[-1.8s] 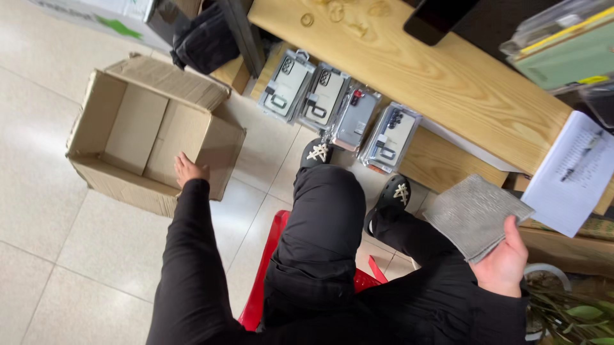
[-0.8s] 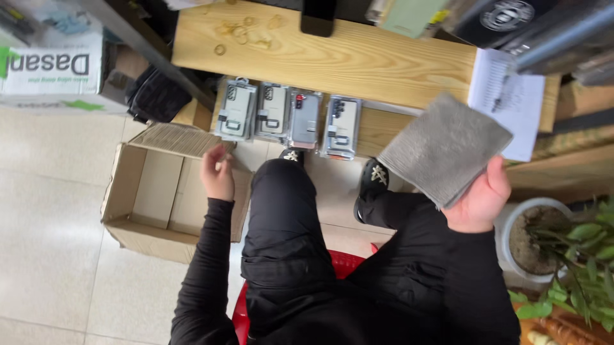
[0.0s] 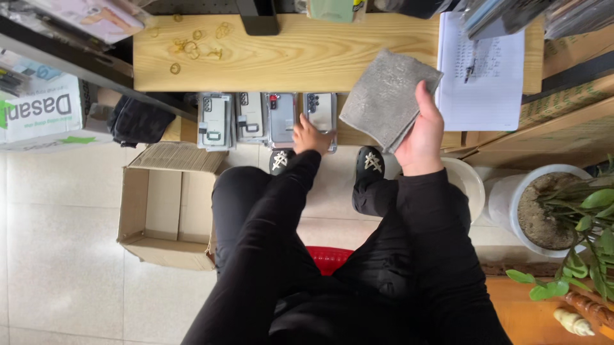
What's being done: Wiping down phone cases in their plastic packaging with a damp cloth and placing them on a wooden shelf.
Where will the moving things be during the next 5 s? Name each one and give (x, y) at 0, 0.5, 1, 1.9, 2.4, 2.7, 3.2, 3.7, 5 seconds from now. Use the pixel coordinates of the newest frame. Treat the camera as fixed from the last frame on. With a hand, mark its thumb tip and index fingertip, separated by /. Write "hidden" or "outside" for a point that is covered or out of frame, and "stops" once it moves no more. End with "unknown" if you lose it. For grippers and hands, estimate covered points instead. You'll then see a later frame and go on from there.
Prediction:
gray cleaning cloth: (389, 99) (370, 102) (359, 103) (327, 90) (274, 153) (311, 152) (310, 128) (282, 148) (297, 137)
packaged clear phone case with blue trim: (319, 117) (307, 130) (321, 109) (338, 142) (292, 105) (273, 98) (334, 143) (305, 111) (319, 128)
left hand: (340, 136)/(302, 117) (327, 164)/(291, 137) (343, 182)/(279, 136) (304, 134)/(317, 110) (229, 115)/(275, 98) (223, 108)/(247, 87) (304, 139)/(327, 129) (253, 122)/(282, 119) (290, 135)/(307, 123)
right hand: (420, 85)/(410, 75) (388, 88)/(379, 86) (348, 107)/(346, 105) (303, 153)/(310, 98) (271, 205)/(246, 184) (335, 146)/(319, 132) (327, 153)/(311, 115) (274, 204)/(262, 143) (293, 172)/(273, 137)

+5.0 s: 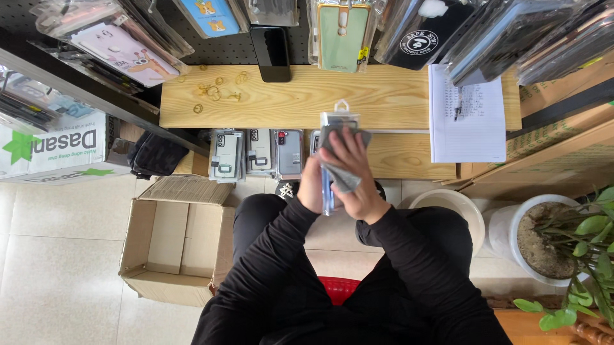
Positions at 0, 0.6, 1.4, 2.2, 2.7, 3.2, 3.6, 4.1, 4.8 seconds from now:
gray cleaning cloth: (342, 155) (345, 173) (361, 148) (310, 170) (336, 180) (363, 143) (341, 156) (311, 188) (387, 147)
packaged clear phone case with blue trim: (337, 159) (277, 132) (299, 143) (302, 136) (278, 132) (348, 182) (337, 164) (286, 136) (347, 172)
left hand: (325, 157)/(341, 148) (254, 125)/(281, 107) (287, 143)/(305, 119) (266, 133)/(312, 119) (256, 128)/(272, 106) (340, 149)/(357, 168) (308, 140)/(343, 140) (252, 129)/(288, 106) (327, 144)/(339, 135)
right hand: (335, 187)/(321, 154) (365, 176)/(362, 158) (379, 149)/(374, 135) (305, 216)/(286, 188) (354, 179)/(344, 165) (355, 178)/(347, 140) (328, 196)/(309, 165) (309, 230)/(286, 211) (394, 174)/(380, 134)

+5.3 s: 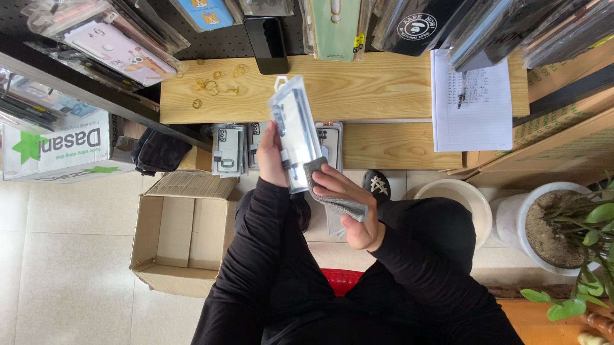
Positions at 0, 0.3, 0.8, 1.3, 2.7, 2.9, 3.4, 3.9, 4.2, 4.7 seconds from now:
gray cleaning cloth: (336, 199) (364, 173) (382, 144) (341, 174) (320, 166) (310, 177) (370, 153) (328, 157) (308, 175) (333, 185)
packaged clear phone case with blue trim: (296, 134) (291, 127) (345, 161) (281, 125) (304, 120) (284, 124) (306, 130) (312, 128) (287, 127) (257, 128)
left hand: (272, 128)/(284, 124) (258, 119)/(270, 114) (314, 144)/(330, 133) (248, 121)/(261, 104) (306, 130)/(300, 116) (279, 123)/(275, 113) (324, 134)/(294, 112) (308, 133)/(299, 118) (281, 120)/(271, 115) (228, 118)/(242, 120)
right hand: (345, 224)/(314, 196) (394, 157)/(359, 137) (390, 153)/(385, 118) (338, 172)/(330, 147) (317, 188)/(307, 166) (308, 201)/(296, 180) (387, 145)/(370, 129) (328, 179)/(314, 156) (308, 201)/(295, 180) (335, 184)/(315, 177)

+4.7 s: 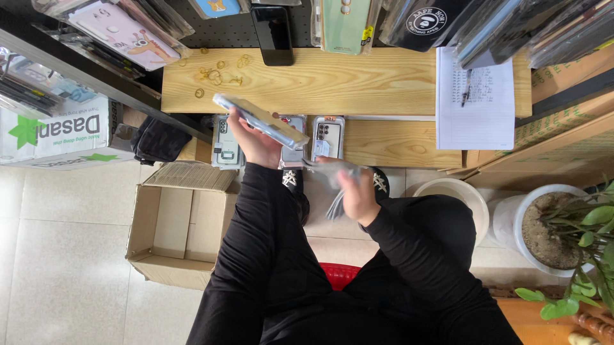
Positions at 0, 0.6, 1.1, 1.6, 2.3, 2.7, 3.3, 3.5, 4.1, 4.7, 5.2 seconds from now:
gray cleaning cloth: (336, 179) (338, 171) (333, 179) (353, 168) (329, 155) (350, 148) (346, 173) (360, 165) (324, 165) (395, 123) (395, 136)
packaged clear phone case with blue trim: (261, 121) (285, 131) (273, 129) (300, 140) (292, 138) (289, 131) (293, 138) (308, 141) (320, 129) (358, 176) (355, 153)
left hand: (232, 108)/(246, 113) (263, 144)/(272, 115) (261, 160)/(247, 113) (289, 163)/(283, 119) (266, 125)/(296, 124) (251, 129)/(282, 115) (282, 158)/(279, 116) (293, 164)/(297, 117) (290, 122)/(335, 115) (350, 163)/(374, 153) (360, 189)/(359, 130)
right hand: (338, 178)/(318, 171) (351, 169)/(344, 161) (350, 168)/(336, 156) (359, 150)/(345, 140) (317, 185)/(315, 158) (349, 157)/(342, 139) (357, 171)/(353, 164) (367, 157)/(361, 150) (305, 201)/(292, 174) (393, 142)/(397, 103) (411, 144)/(390, 118)

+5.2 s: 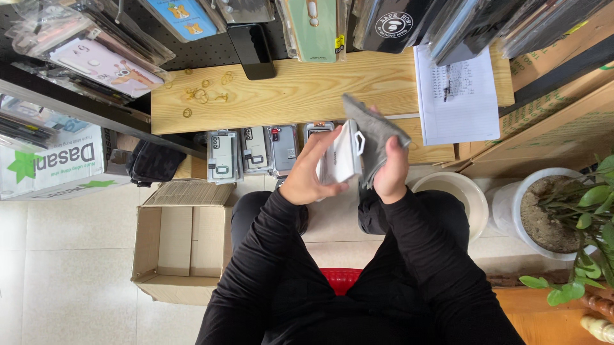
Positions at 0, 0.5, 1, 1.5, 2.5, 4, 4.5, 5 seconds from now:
gray cleaning cloth: (375, 136) (366, 145) (356, 153) (342, 165) (348, 154) (351, 154) (325, 163) (368, 145)
packaged clear phone case with blue trim: (339, 156) (334, 154) (328, 148) (316, 143) (324, 146) (299, 131) (299, 136) (317, 138)
left hand: (348, 191)/(340, 133) (344, 181)/(330, 130) (333, 171)/(320, 122) (329, 167)/(299, 117) (334, 171)/(314, 119) (314, 146)/(285, 111) (320, 140)/(294, 117) (331, 165)/(305, 111)
right hand: (390, 142)/(369, 119) (378, 150)/(355, 125) (361, 161)/(346, 129) (342, 185)/(335, 151) (350, 165)/(335, 139) (368, 153)/(350, 132) (323, 182)/(314, 162) (393, 134)/(376, 128)

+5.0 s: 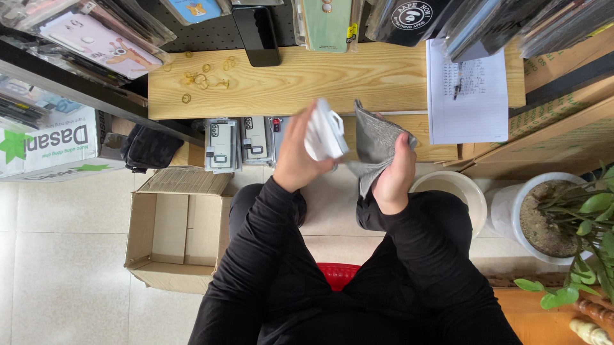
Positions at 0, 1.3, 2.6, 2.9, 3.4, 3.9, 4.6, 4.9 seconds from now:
gray cleaning cloth: (377, 144) (373, 143) (354, 132) (350, 133) (347, 140) (356, 178) (373, 156) (360, 160)
packaged clear phone case with blue trim: (324, 133) (343, 162) (315, 139) (311, 141) (309, 145) (307, 149) (335, 180) (331, 180)
left hand: (337, 162)/(313, 105) (350, 194)/(346, 131) (342, 160)/(314, 111) (340, 163)/(318, 113) (342, 163)/(307, 119) (337, 171)/(289, 128) (333, 163)/(338, 141) (328, 157)/(334, 133)
right hand: (404, 134)/(386, 126) (388, 152)/(368, 122) (351, 156)/(341, 129) (347, 153)/(338, 128) (344, 161)/(337, 138) (359, 173)/(344, 156) (396, 142)/(385, 137) (359, 183)/(353, 136)

